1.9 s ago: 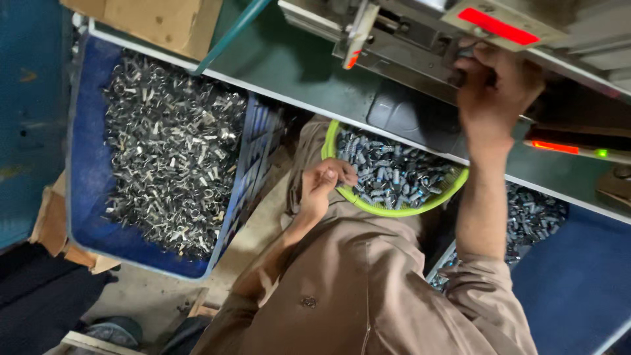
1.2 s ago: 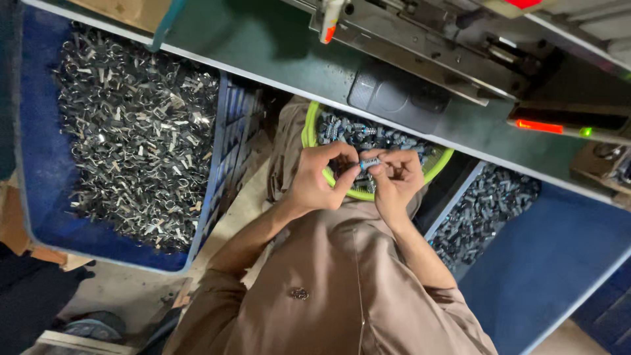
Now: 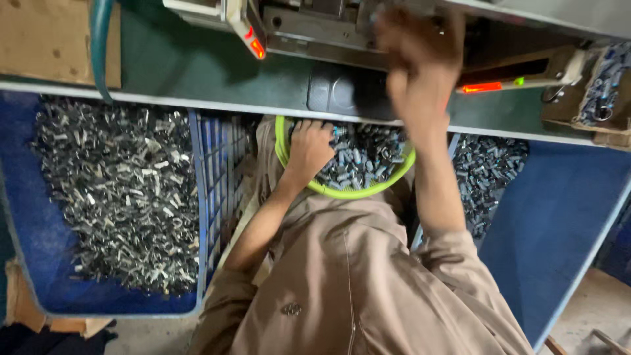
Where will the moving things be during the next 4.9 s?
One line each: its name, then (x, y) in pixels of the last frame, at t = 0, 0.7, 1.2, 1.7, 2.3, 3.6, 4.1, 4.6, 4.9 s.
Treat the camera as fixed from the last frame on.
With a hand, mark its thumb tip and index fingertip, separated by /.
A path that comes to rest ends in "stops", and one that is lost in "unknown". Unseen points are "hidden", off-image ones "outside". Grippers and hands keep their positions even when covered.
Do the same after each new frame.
small grey-blue plastic part: hidden (351, 155) (378, 119) (378, 14) hidden hidden hidden hidden hidden
small grey-blue plastic part: hidden hidden hidden hidden hidden hidden (327, 155) (353, 147) (395, 36)
left hand: (334, 130)/(335, 123) (334, 160)/(339, 155) (316, 152)/(310, 150) (303, 145)/(303, 143) (329, 166)/(320, 155) (306, 183)/(311, 195) (324, 168)/(323, 154) (322, 167)/(320, 165) (316, 171)/(317, 180)
right hand: (398, 60)/(387, 53) (353, 155)/(362, 148) (372, 119)/(397, 113) (400, 28)/(389, 18) (346, 165)/(338, 159) (395, 58)/(388, 67) (343, 160)/(334, 152) (357, 140)/(364, 138) (400, 44)/(412, 41)

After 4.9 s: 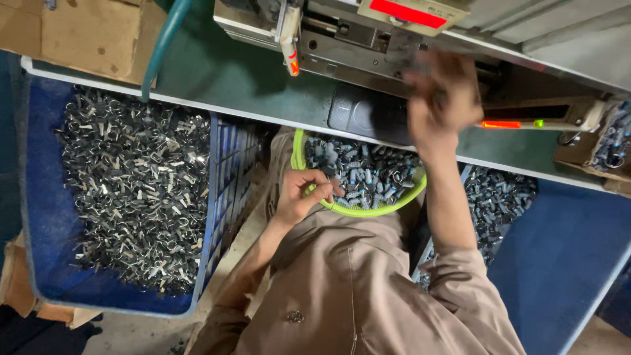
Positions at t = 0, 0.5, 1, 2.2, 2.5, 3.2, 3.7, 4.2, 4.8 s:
small grey-blue plastic part: hidden hidden (336, 170) (405, 47) hidden hidden hidden hidden hidden
small grey-blue plastic part: hidden hidden hidden hidden hidden (348, 181) (414, 106) (409, 52) hidden
left hand: (326, 186)/(326, 195) (307, 175)/(309, 186) (332, 175)/(332, 168) (285, 178)/(289, 201) (276, 175)/(282, 195) (335, 185)/(333, 177) (317, 183)/(323, 190) (319, 190)/(319, 196) (338, 181)/(334, 177)
right hand: (422, 75)/(434, 73) (403, 108)/(397, 117) (349, 174)/(347, 170) (417, 50)/(416, 46) (351, 169)/(351, 147) (353, 184)/(361, 175) (419, 108)/(430, 108) (397, 123)/(392, 119) (352, 183)/(365, 174)

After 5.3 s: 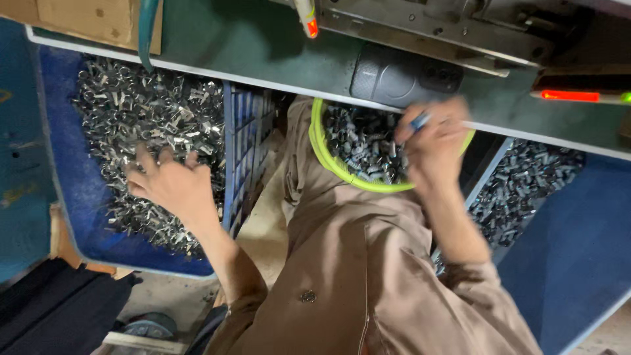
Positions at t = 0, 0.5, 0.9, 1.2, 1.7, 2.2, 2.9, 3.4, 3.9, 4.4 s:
small grey-blue plastic part: hidden hidden hidden (373, 145) (384, 137) outside hidden hidden hidden hidden
small grey-blue plastic part: hidden hidden hidden hidden hidden hidden (369, 154) (380, 150) outside hidden
left hand: (187, 155)/(174, 150) (347, 135)/(342, 132) (362, 133)/(357, 129) (364, 157)/(361, 145) (349, 164)/(352, 158) (327, 160)/(330, 158) (356, 154)/(348, 143) (342, 181)/(345, 177) (346, 137)/(347, 125) (395, 112)/(384, 98)
right hand: (426, 112)/(433, 117) outside/(453, 6) (393, 134)/(388, 126) (374, 144)/(386, 134) (376, 138)/(390, 126) outside (375, 153)/(384, 150) (378, 151)/(390, 144) (470, 8)/(476, 4) (441, 107)/(427, 95)

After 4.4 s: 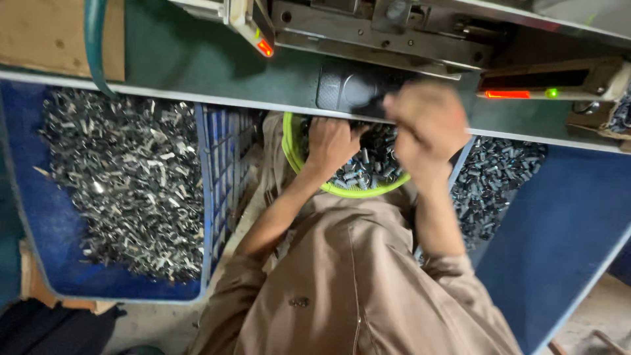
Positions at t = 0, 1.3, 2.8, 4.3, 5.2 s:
left hand: (366, 120)/(353, 107) (340, 173)/(338, 167) (323, 190)/(336, 185) (338, 159)/(350, 144) (283, 145)/(303, 141)
right hand: (403, 112)/(388, 102) (361, 153)/(378, 146) (358, 149)/(356, 130) (401, 18)/(389, 17) (324, 158)/(323, 152)

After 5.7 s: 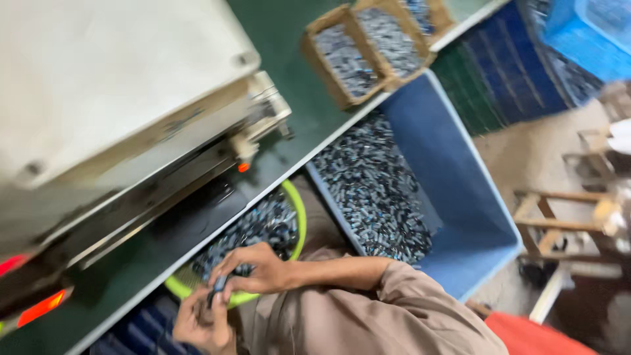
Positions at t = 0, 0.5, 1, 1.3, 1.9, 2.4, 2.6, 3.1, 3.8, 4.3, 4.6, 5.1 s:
small grey-blue plastic part: hidden hidden hidden (205, 276) (200, 278) (180, 238) hidden hidden hidden hidden hidden hidden
small grey-blue plastic part: hidden hidden hidden hidden hidden hidden hidden hidden hidden hidden (215, 272) (246, 251)
left hand: (217, 293)/(211, 289) (198, 250)/(194, 247) (202, 248)/(196, 242) (202, 249)/(196, 243) (204, 253)/(196, 243) (206, 259)/(196, 246) (234, 267)/(220, 250) (235, 266)/(231, 260) (229, 277)/(221, 256) (242, 267)/(230, 256) (213, 266)/(199, 260) (234, 302)/(232, 290)
right hand: (223, 285)/(220, 271) (112, 207)/(82, 190) (141, 211)/(101, 197) (203, 284)/(188, 278) (194, 293)/(195, 269) (175, 232)/(170, 223) (124, 208)/(82, 186) (123, 205)/(61, 168) (253, 278)/(236, 261) (254, 259)/(241, 253) (218, 273)/(213, 265) (243, 240)/(246, 234)

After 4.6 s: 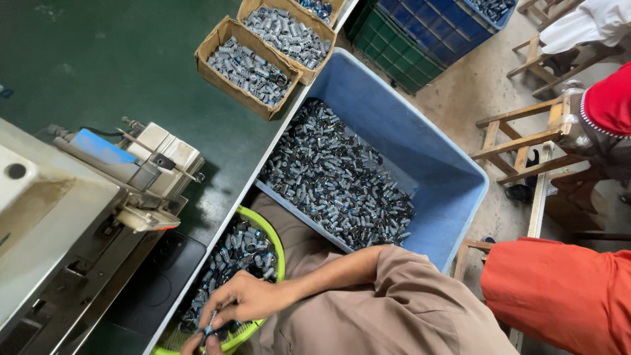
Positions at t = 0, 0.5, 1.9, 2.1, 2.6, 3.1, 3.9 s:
small grey-blue plastic part: (210, 325) (232, 292) hidden hidden hidden hidden hidden
small grey-blue plastic part: hidden hidden hidden hidden (243, 287) (182, 253) hidden
metal ring clip: hidden hidden hidden hidden (233, 310) (223, 331) hidden
left hand: (207, 319)/(191, 319) (236, 350)/(229, 340) (224, 278)/(206, 269) (231, 294)/(213, 285) (239, 308)/(231, 307) (220, 339)/(218, 332) (235, 328)/(217, 334)
right hand: (211, 327)/(202, 322) (224, 283)/(226, 276) (237, 267)/(229, 276) (255, 274)/(242, 269) (251, 279)/(243, 274) (187, 244)/(185, 239) (247, 295)/(238, 291)

